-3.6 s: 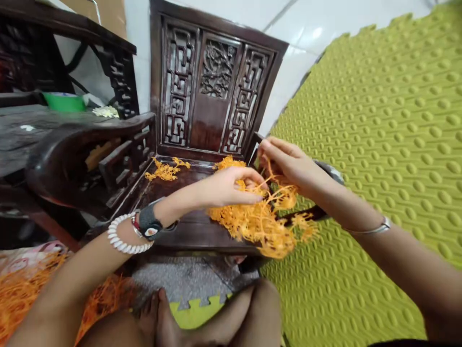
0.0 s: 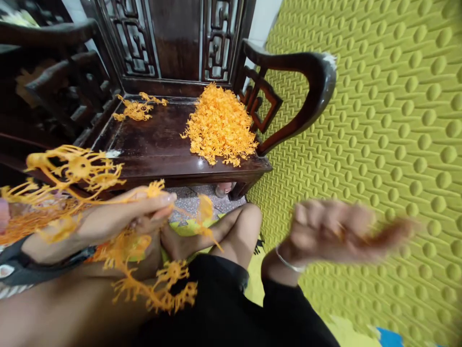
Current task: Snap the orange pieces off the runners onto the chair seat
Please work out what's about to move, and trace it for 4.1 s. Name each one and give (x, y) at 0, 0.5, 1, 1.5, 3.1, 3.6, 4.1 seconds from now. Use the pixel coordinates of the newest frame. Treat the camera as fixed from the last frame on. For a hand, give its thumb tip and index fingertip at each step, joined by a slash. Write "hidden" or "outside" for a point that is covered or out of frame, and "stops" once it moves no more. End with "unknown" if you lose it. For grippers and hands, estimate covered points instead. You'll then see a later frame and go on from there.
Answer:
orange plastic runner with pieces: hidden (139, 195) (131, 186) (146, 176) (162, 155) (152, 117) (117, 127)

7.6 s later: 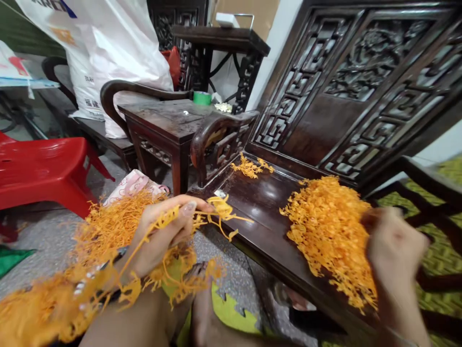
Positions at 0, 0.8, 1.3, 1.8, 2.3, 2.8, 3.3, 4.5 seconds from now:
orange plastic runner with pieces: (159, 251) (312, 329) (275, 294) (248, 234) (260, 279) (249, 311) (266, 340) (299, 279)
left hand: (189, 203)/(205, 212) (359, 293)/(350, 300) (398, 312)/(331, 322) (287, 190)/(247, 232) (344, 244)/(299, 267) (323, 320)/(285, 317) (314, 323)/(272, 315) (317, 269)/(311, 255)
right hand: (391, 227)/(372, 229) (398, 299)/(384, 291) (345, 328)/outside outside (386, 241)/(373, 233) (311, 292)/(288, 260) (313, 318)/(317, 343) (328, 273)/(332, 252)

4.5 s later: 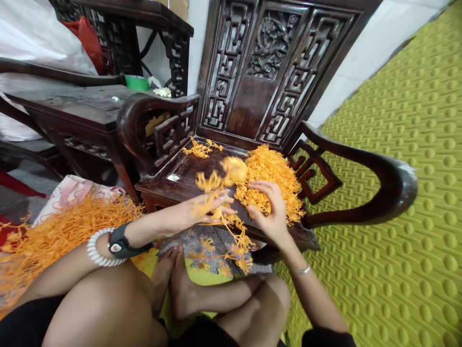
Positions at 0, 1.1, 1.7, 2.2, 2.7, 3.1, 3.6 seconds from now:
orange plastic runner with pieces: (224, 212) (197, 295) (207, 223) (212, 241) (194, 295) (190, 314) (165, 277)
left hand: (227, 198)/(235, 196) (240, 276)/(207, 277) (212, 234)/(219, 238) (230, 249)/(215, 258) (231, 275)/(215, 289) (230, 294)/(199, 304) (204, 235)/(177, 251)
right hand: (246, 204)/(250, 190) (287, 261)/(285, 293) (285, 184)/(282, 180) (236, 229)/(227, 219) outside/(320, 305) outside unknown

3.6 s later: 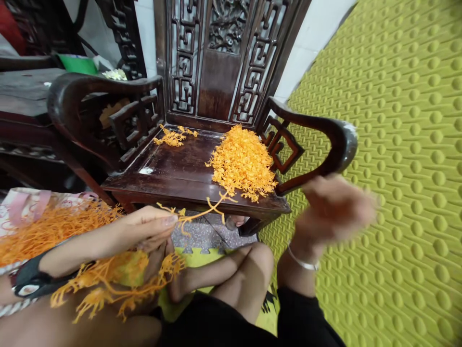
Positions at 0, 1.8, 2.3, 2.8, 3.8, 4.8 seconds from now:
orange plastic runner with pieces: (137, 265) (215, 262) (216, 252) (199, 219) (205, 219) (184, 222)
left hand: (175, 217)/(150, 238) (207, 237)/(209, 192) (233, 220)/(230, 237) (198, 205)/(212, 211) (212, 218)/(205, 223) (199, 195)/(179, 216)

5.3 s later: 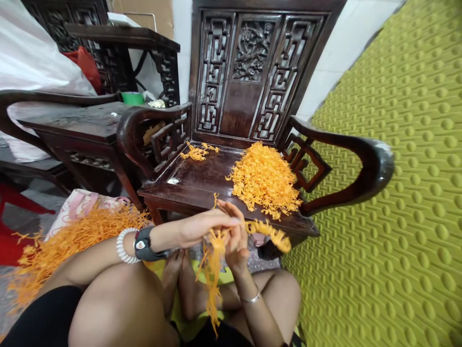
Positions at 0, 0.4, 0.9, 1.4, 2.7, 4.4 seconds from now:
orange plastic runner with pieces: (224, 246) (215, 289) (214, 301) (199, 283) (220, 224) hidden
left hand: (241, 219)/(226, 246) (241, 257)/(218, 277) unknown
right hand: (247, 247)/(234, 205) (327, 256)/(291, 270) (313, 254)/(299, 284) (376, 282)/(334, 308) (249, 238)/(245, 244) unknown

